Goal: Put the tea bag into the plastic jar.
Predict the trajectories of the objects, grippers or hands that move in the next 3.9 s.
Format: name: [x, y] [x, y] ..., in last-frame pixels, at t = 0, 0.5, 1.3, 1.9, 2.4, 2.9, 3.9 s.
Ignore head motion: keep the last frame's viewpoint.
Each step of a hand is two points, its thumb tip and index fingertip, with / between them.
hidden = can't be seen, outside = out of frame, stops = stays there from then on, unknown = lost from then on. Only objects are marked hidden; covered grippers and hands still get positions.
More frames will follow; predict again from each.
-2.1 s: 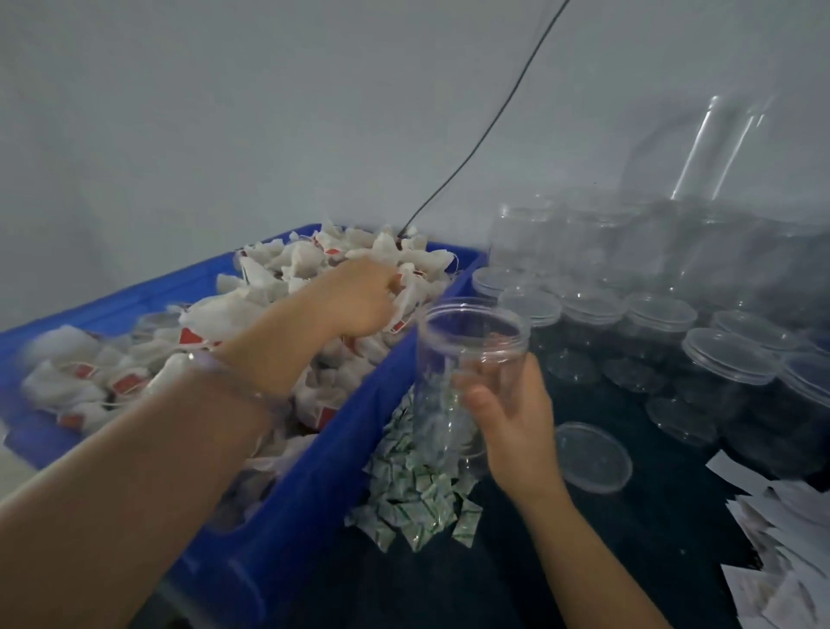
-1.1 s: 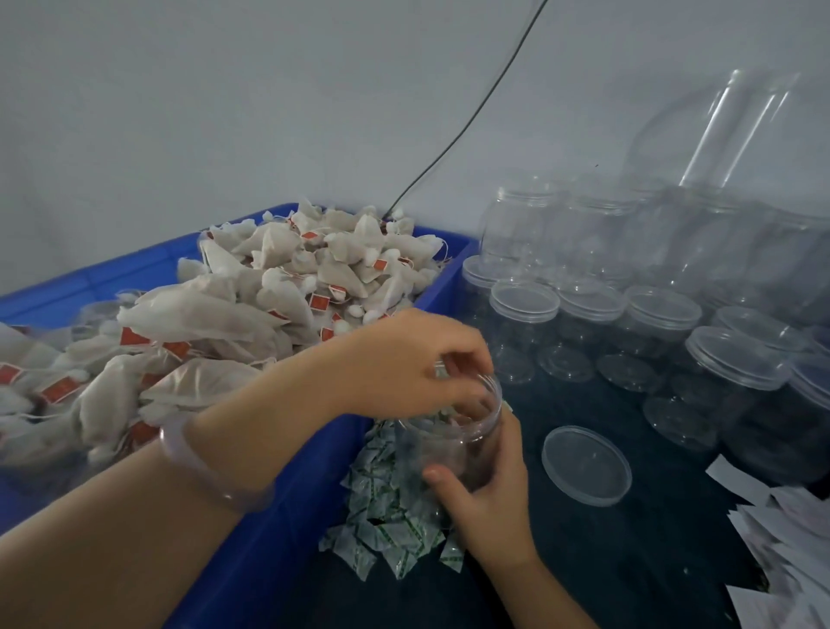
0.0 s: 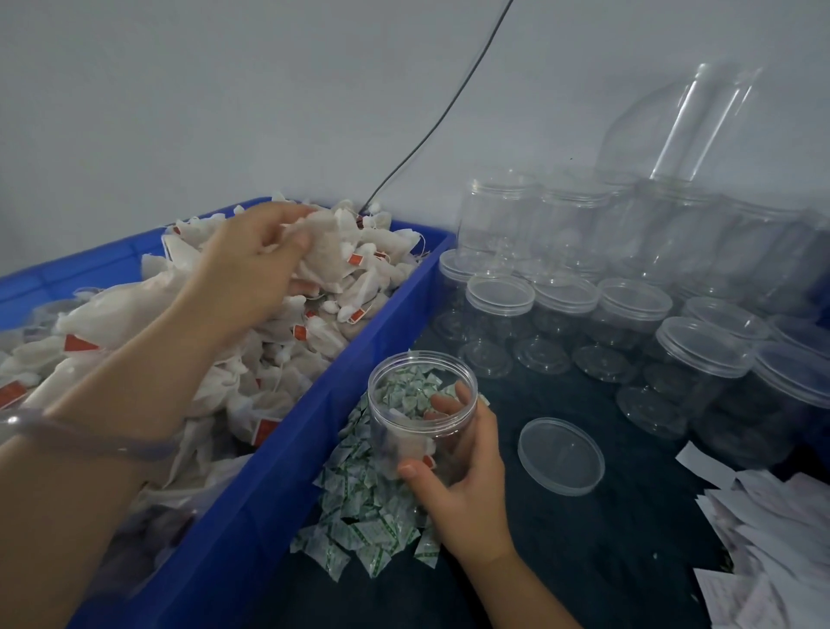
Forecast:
white tea bag with red tag: [318, 249] [422, 455] [419, 458] [419, 458] hidden hidden hidden
white tea bag with red tag: hidden hidden [320, 345] [340, 309] [425, 406] [433, 445] [434, 446]
left hand: [308, 225]/[327, 210] [443, 365]/[471, 352] [298, 371]/[305, 367] [335, 290]/[350, 289] [433, 369]/[432, 355] [316, 356]/[325, 360] [303, 302]/[341, 309]

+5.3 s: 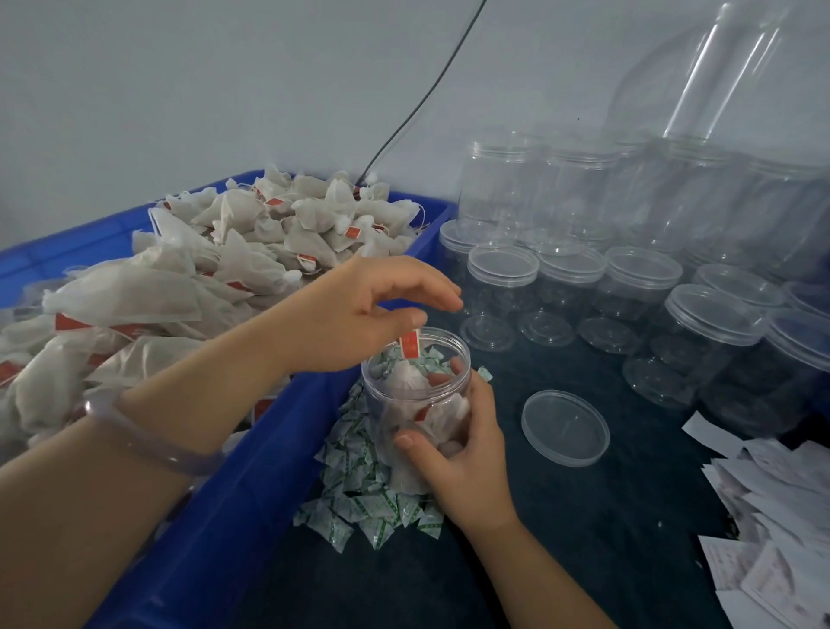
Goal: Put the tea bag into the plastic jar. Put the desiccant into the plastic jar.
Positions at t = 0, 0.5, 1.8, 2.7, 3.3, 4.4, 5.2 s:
clear plastic jar: [416, 410] [415, 411] [433, 408] [584, 470] [576, 461] [569, 455] [568, 454]
white tea bag with red tag: hidden hidden [445, 418] [606, 495] [598, 488] [580, 487] [575, 485]
small green desiccant packet: hidden hidden hidden [426, 365] [481, 352] hidden hidden
left hand: [422, 312]/[466, 304] [279, 297]/[274, 268] [445, 375]/[465, 372] [439, 387]/[434, 387] [484, 347]/[493, 342] [525, 358]/[586, 379] [505, 375]/[575, 408]
right hand: [394, 434]/[435, 357] [391, 436]/[433, 358] [396, 434]/[445, 355] [562, 513]/[610, 422] [557, 506]/[600, 411] [615, 420]/[616, 409] [585, 423]/[603, 461]

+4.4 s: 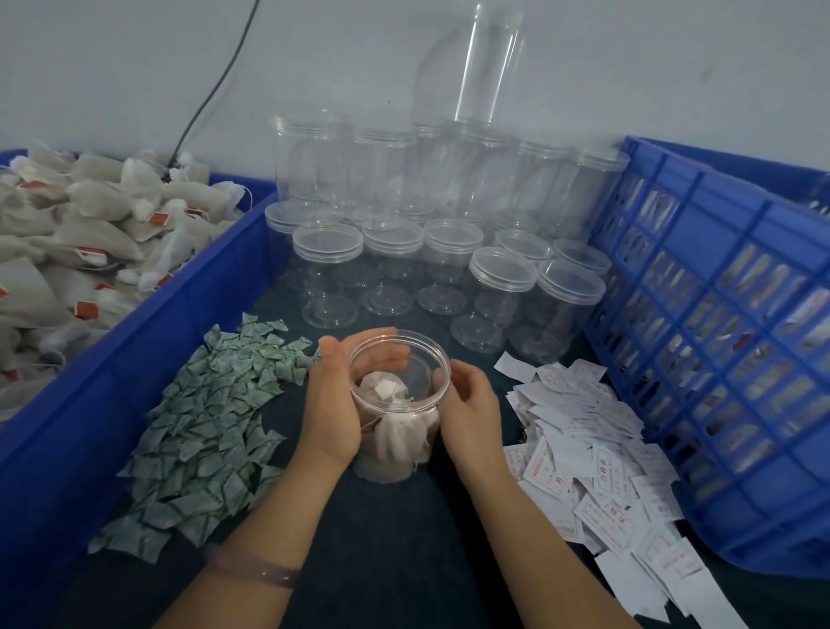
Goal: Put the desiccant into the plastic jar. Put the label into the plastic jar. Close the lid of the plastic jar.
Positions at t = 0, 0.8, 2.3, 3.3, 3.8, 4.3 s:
clear round jar lid: hidden hidden hidden [394, 328] [406, 337] [398, 358]
white paper label: hidden hidden [388, 371] [386, 392] stops
left hand: [326, 324]/[397, 336] [319, 344]/[397, 365] [330, 335]/[399, 354] [317, 334]/[349, 313] [319, 321]/[321, 297] [346, 335]/[381, 317]
right hand: [433, 369]/[438, 360] [415, 377]/[432, 407] [377, 372]/[368, 348] [416, 347]/[428, 309] [436, 368]/[429, 337] [376, 412]/[378, 352]

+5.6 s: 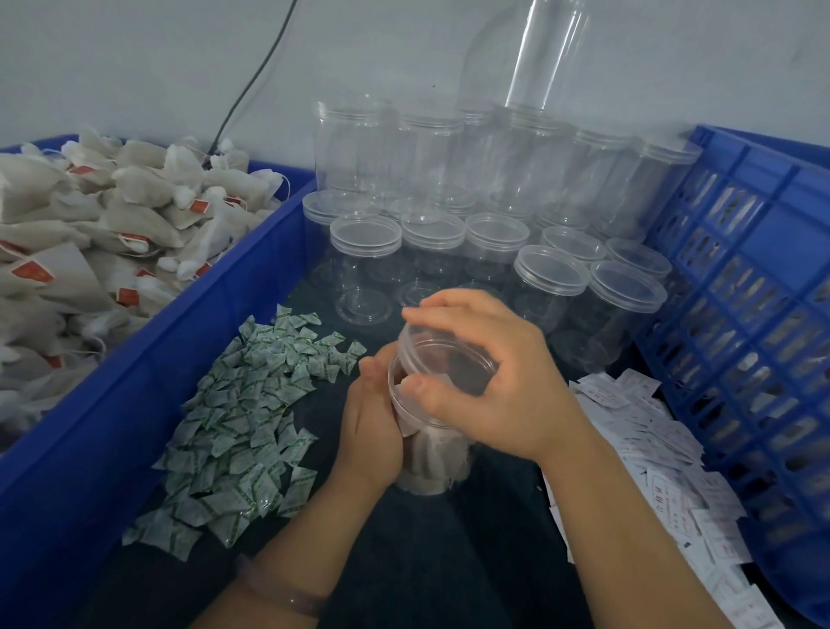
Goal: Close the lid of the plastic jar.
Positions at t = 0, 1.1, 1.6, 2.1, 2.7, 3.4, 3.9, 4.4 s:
clear round jar lid: [449, 359] [435, 380] [433, 380] [431, 377] [427, 370] [431, 378] stops
left hand: [360, 340]/[445, 346] [375, 353]/[428, 374] [374, 357]/[426, 371] [368, 348]/[438, 368] [370, 347]/[436, 371] [381, 355]/[423, 381] [389, 348]/[440, 378] [385, 343]/[437, 369]
right hand: [403, 383]/[398, 312] [386, 421]/[377, 349] [367, 417]/[373, 350] [366, 384]/[386, 338] [370, 388]/[393, 338] [376, 381]/[395, 339] [386, 426]/[407, 346] [368, 395]/[400, 332]

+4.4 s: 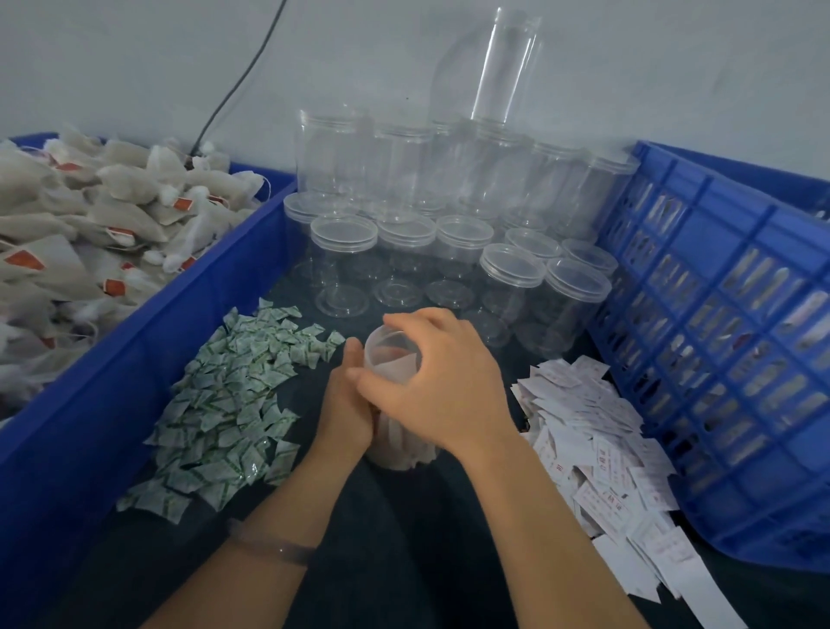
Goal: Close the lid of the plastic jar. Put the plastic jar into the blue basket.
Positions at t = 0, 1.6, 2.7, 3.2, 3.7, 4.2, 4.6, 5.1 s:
clear plastic jar: [402, 407] [467, 399] outside hidden hidden hidden hidden hidden
clear round jar lid: [403, 354] [473, 363] outside hidden hidden hidden hidden hidden
white paper label: [397, 370] [461, 381] hidden hidden hidden hidden hidden hidden
right hand: [348, 368]/[376, 315] [396, 398]/[452, 319] outside outside outside [438, 269]/[446, 251] [369, 268]/[371, 247] [374, 224]/[383, 196]

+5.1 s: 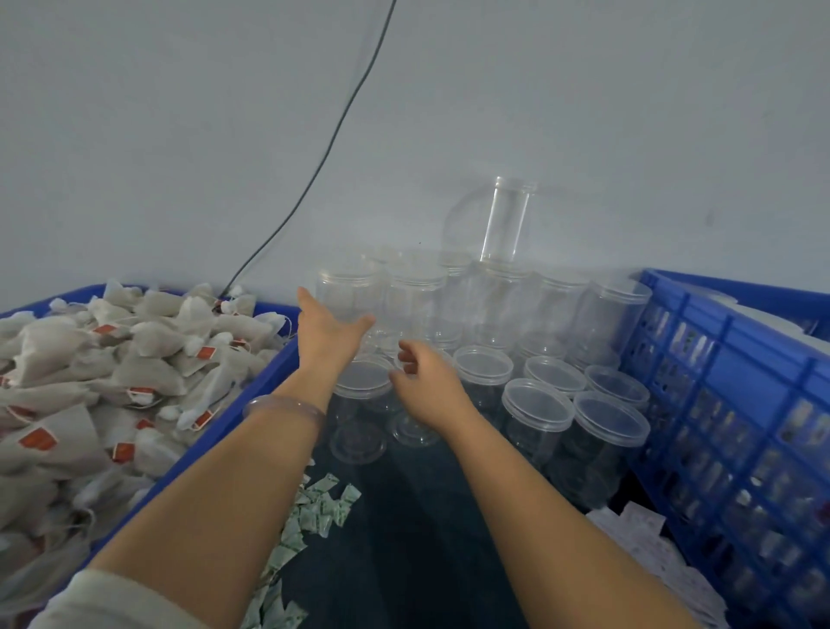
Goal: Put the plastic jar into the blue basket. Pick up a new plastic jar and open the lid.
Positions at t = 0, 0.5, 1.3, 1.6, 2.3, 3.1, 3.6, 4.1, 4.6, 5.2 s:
clear plastic jar: [350, 302] [365, 353] [451, 573] [450, 558] [460, 563] [452, 564] [455, 570] [456, 564] [444, 552] [434, 547]
clear round jar lid: [350, 272] [364, 303] [478, 526] [489, 510] [491, 515] [483, 517] [491, 527] [490, 518] [540, 513] hidden
left hand: [374, 315]/[299, 287] [405, 360]/[346, 332] [480, 628]/[432, 500] outside/[415, 474] outside/[433, 530] outside/[422, 516] outside/[429, 519] outside/[424, 517] outside/[418, 514] [411, 556]/[402, 498]
right hand: [390, 369]/[399, 337] [381, 396]/[408, 340] [446, 536]/[466, 486] [469, 499]/[480, 478] [487, 529]/[498, 462] [473, 528]/[520, 452] [476, 536]/[524, 444] [486, 524]/[520, 457] [576, 494]/[523, 501] [397, 579]/[437, 488]

